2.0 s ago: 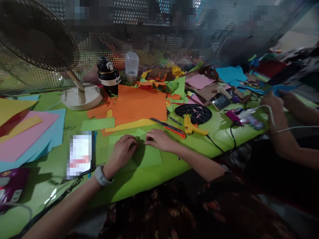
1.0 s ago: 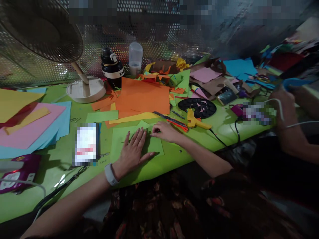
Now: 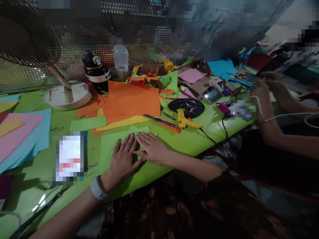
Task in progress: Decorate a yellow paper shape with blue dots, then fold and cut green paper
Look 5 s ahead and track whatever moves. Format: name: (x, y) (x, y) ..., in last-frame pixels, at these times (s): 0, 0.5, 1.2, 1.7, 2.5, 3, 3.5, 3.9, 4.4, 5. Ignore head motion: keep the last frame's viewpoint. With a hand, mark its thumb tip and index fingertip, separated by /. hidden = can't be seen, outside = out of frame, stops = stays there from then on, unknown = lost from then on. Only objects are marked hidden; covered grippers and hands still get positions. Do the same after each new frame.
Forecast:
left hand: (144, 158)/(140, 138) (143, 157)/(138, 137) (146, 159)/(141, 137) (149, 159)/(141, 137) (144, 158)/(140, 139) (146, 158)/(140, 138) (149, 159)/(140, 137) (152, 159)/(141, 137) (158, 159)/(148, 136) (153, 159)/(147, 138)
right hand: (134, 153)/(135, 138) (136, 154)/(137, 139) (143, 139)/(142, 136) (149, 135)/(149, 134) (136, 159)/(138, 137) (135, 152)/(141, 139) (141, 136)/(145, 137) (148, 134)/(152, 135) (154, 133)/(155, 134) (142, 155)/(145, 137)

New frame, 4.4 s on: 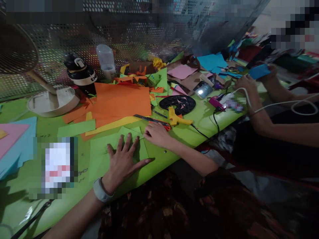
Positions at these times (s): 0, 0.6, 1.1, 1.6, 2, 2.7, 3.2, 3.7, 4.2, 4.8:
small folded green paper: (128, 132) (129, 132) (125, 136) (121, 140) (121, 139) (122, 139) (121, 140) (123, 137) stops
left hand: (149, 160)/(139, 137) (145, 160)/(139, 139) (134, 165)/(122, 143) (108, 163)/(100, 148) (113, 150)/(115, 148) (114, 148)/(113, 151) (99, 152)/(100, 151) (141, 164)/(128, 142) (143, 165)/(126, 143) (141, 161)/(123, 141)
right hand: (145, 133)/(147, 134) (132, 157)/(136, 138) (138, 153)/(143, 137) (141, 144)/(141, 136) (126, 147)/(129, 144) (128, 145)/(131, 144) stops

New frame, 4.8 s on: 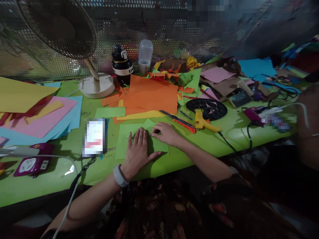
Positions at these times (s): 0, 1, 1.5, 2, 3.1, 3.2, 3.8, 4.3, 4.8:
small folded green paper: (148, 127) (148, 128) (148, 128) (147, 128) (150, 128) (150, 128) (154, 126) (151, 126) (148, 127)
left hand: (162, 154)/(147, 131) (161, 152)/(146, 133) (161, 153)/(145, 133) (161, 154)/(145, 133) (166, 153)/(153, 130) (167, 154)/(154, 130) (147, 145)/(147, 132) (153, 148)/(151, 134) (160, 154)/(149, 133)
right hand: (151, 135)/(153, 135) (151, 134)/(153, 134) (151, 134)/(153, 134) (153, 133)/(156, 134) (170, 130)/(171, 132) (171, 130)/(172, 132) (138, 152)/(144, 123) (145, 139)/(158, 122) (154, 143)/(151, 131)

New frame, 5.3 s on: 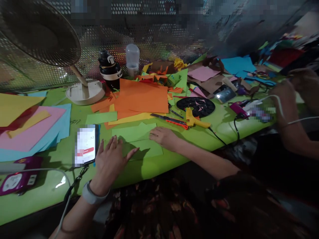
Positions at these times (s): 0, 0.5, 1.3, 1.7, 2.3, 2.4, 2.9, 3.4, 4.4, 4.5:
small folded green paper: (140, 133) (142, 131) (143, 131) (143, 127) (144, 127) (144, 127) (143, 126) (144, 128) (139, 132) (140, 130)
left hand: (137, 151)/(122, 138) (134, 141)/(136, 140) (136, 136)/(135, 138) (154, 146)/(149, 132) (159, 150)/(149, 131) (159, 150)/(150, 131) (155, 151)/(150, 134) (153, 153)/(142, 133) (140, 154)/(126, 135) unknown
right hand: (153, 137)/(149, 137) (153, 136)/(151, 136) (151, 133)/(152, 134) (151, 133)/(152, 134) (152, 133)/(154, 133) (155, 131)/(158, 133) (143, 143)/(144, 128) (143, 152)/(148, 130) (151, 137)/(152, 130) (149, 138)/(150, 134)

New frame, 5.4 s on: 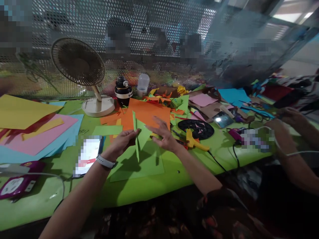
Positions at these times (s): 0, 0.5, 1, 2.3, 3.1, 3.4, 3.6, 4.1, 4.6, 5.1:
left hand: (140, 130)/(142, 135) (142, 137)/(138, 146) (140, 138)/(140, 142) (142, 140)/(142, 139) (143, 140)/(143, 141) (143, 140)/(143, 141) (143, 140)/(142, 139) (142, 140)/(142, 142) (137, 136)/(136, 137) (136, 136)/(137, 137)
right hand: (155, 134)/(147, 127) (149, 144)/(143, 144) (145, 153)/(137, 153) (142, 142)/(141, 132) (144, 142)/(143, 128) (144, 142)/(142, 127) (144, 142)/(142, 128) (144, 142)/(141, 129) (146, 137)/(151, 122) (143, 139)/(142, 141)

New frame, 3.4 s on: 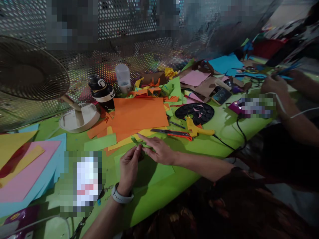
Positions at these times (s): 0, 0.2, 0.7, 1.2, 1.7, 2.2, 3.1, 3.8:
left hand: (142, 148)/(142, 148) (141, 148)/(140, 145) (141, 148)/(141, 148) (133, 145)/(133, 146) (133, 145)/(134, 145) (142, 148)/(138, 150) (140, 148)/(137, 150) (138, 146)/(136, 151)
right hand: (143, 149)/(136, 134) (144, 149)/(136, 134) (143, 149)/(136, 135) (144, 144)/(145, 125) (141, 147)/(141, 147) (142, 146)/(145, 147) (142, 142)/(146, 145) (154, 124)/(154, 128)

